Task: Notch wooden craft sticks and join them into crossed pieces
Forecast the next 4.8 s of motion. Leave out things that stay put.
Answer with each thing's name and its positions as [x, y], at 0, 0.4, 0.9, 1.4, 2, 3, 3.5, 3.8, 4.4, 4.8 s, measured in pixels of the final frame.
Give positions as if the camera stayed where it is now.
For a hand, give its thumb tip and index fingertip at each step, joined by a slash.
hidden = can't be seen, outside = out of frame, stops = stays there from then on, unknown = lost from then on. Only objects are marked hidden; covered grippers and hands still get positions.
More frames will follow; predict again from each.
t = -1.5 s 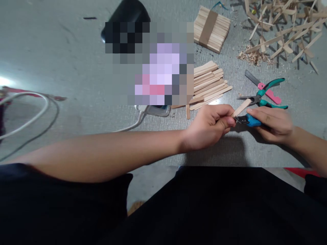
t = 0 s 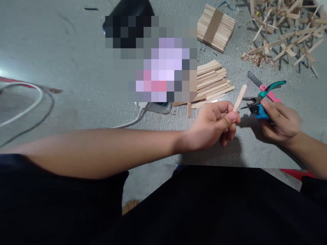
wooden craft stick: [236, 108] [236, 108] [237, 108] [237, 108] [238, 109] [237, 105] [240, 106] [241, 111] [240, 115] [239, 114]
blue utility knife: [264, 113] [259, 117] [260, 117] [262, 116] [260, 118] [263, 117] [263, 118] [262, 120] [259, 123] [260, 121]
left hand: [260, 113]/[234, 121] [257, 115]/[234, 122] [257, 115]/[234, 122] [258, 116]/[235, 121] [253, 117]/[233, 122] [259, 113]/[234, 117] [256, 114]/[234, 121] [248, 120]/[231, 127] [240, 125]/[231, 131] [258, 119]/[232, 130]
right hand: [259, 118]/[262, 101] [252, 120]/[252, 105] [255, 120]/[255, 104] [255, 120]/[253, 104] [252, 122]/[250, 104] [254, 123]/[248, 106] [255, 124]/[249, 106] [254, 125]/[247, 111] [251, 126]/[243, 114] [251, 124]/[245, 110]

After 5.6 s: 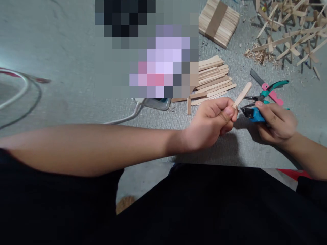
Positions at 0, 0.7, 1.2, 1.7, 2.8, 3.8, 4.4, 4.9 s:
wooden craft stick: [236, 103] [238, 103] [238, 98] [238, 99] [241, 102] [243, 104] stops
left hand: [256, 108]/[230, 121] [255, 110]/[231, 118] [257, 100]/[234, 112] [255, 100]/[235, 114] [259, 106]/[237, 118] [260, 107]/[235, 119] [262, 108]/[234, 122] [261, 112]/[234, 123]
right hand: [254, 120]/[253, 102] [250, 122]/[245, 106] [253, 126]/[244, 110] [253, 123]/[248, 104] [254, 120]/[250, 103] [256, 117]/[255, 103] [257, 115]/[262, 99] [254, 121]/[258, 100]

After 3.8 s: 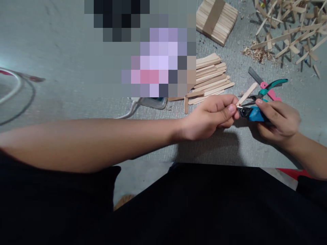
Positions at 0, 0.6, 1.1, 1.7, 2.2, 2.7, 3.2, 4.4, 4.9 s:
wooden craft stick: [240, 103] [241, 103] [240, 104] [239, 101] [230, 86] [235, 97] [242, 125] [233, 98] [238, 106]
blue utility knife: [261, 114] [261, 114] [262, 113] [261, 119] [249, 126] [286, 89] stops
teal-handled needle-nose pliers: [265, 95] [265, 95] [265, 95] [265, 95] [265, 95] [265, 95] [262, 96] [280, 94] [266, 119]
left hand: [257, 106]/[232, 118] [258, 107]/[231, 121] [258, 111]/[231, 122] [254, 105]/[231, 117] [241, 96]/[232, 98] [242, 104]/[232, 110] [245, 133]/[233, 139] [242, 109]/[230, 112] [241, 116]/[235, 121]
right hand: [255, 116]/[253, 101] [256, 114]/[260, 97] [252, 120]/[256, 99] [250, 126]/[250, 103] [242, 130]/[241, 120] [252, 115]/[248, 102] [257, 99]/[257, 89] [268, 95]/[274, 89] [253, 121]/[255, 116]

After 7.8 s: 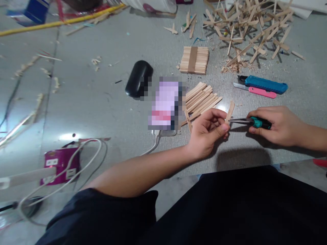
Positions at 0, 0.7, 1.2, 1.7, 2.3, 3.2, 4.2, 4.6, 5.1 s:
wooden craft stick: [228, 118] [227, 119] [228, 120] [229, 122] [227, 127] [228, 121] [230, 125] [230, 128] [232, 132]
left hand: [233, 126]/[224, 121] [230, 126]/[225, 120] [233, 127]/[226, 121] [235, 128]/[225, 122] [230, 120]/[226, 127] [232, 122]/[228, 121] [231, 130]/[228, 128] [232, 132]/[228, 129] [234, 136]/[230, 135]
right hand: [249, 128]/[246, 123] [248, 128]/[247, 123] [248, 128]/[247, 123] [249, 129]/[249, 124] [251, 129]/[248, 124] [251, 126]/[248, 122] [249, 131]/[255, 133] [255, 129]/[256, 130] [258, 131]/[254, 129]

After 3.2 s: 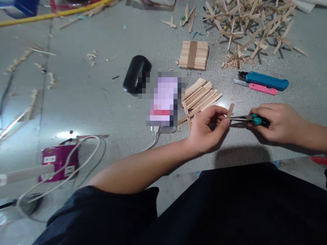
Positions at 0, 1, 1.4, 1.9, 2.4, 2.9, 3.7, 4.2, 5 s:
wooden craft stick: [228, 118] [230, 121] [231, 124] [232, 129] [233, 129] [231, 129] [229, 129] [229, 116] [230, 114]
teal-handled needle-nose pliers: [255, 120] [258, 122] [258, 122] [258, 122] [257, 121] [258, 125] [258, 130] [257, 126] [259, 117]
left hand: [232, 119]/[229, 118] [231, 126]/[229, 124] [232, 129]/[228, 126] [234, 133]/[230, 131] [237, 135]/[232, 133] [237, 138]/[233, 131] [236, 139]/[230, 130] [235, 127]/[229, 109] [241, 131]/[229, 113]
right hand: [251, 123]/[248, 119] [250, 128]/[256, 130] [255, 126]/[256, 127] [258, 128]/[254, 126] [256, 128]/[254, 125] [254, 133]/[254, 131] [246, 138]/[252, 138] [248, 146]/[267, 146] [257, 124]/[257, 120]

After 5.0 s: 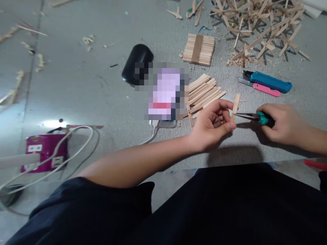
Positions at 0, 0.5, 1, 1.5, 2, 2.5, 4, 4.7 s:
wooden craft stick: [234, 112] [234, 117] [234, 120] [234, 126] [223, 97] [227, 102] [238, 119] [240, 125]
teal-handled needle-nose pliers: [261, 118] [259, 120] [258, 121] [266, 117] [262, 101] [260, 106] [261, 119] [264, 123]
left hand: [244, 130]/[233, 112] [243, 135]/[229, 118] [243, 135]/[228, 121] [243, 144]/[229, 127] [227, 106]/[223, 101] [223, 101]/[221, 101] [226, 121]/[224, 112] [232, 123]/[230, 117]
right hand: [258, 125]/[259, 121] [260, 127]/[254, 120] [259, 127]/[253, 121] [260, 112]/[258, 114] [263, 105]/[256, 93] [263, 108]/[254, 98] [256, 122]/[248, 121] [258, 128]/[256, 131]

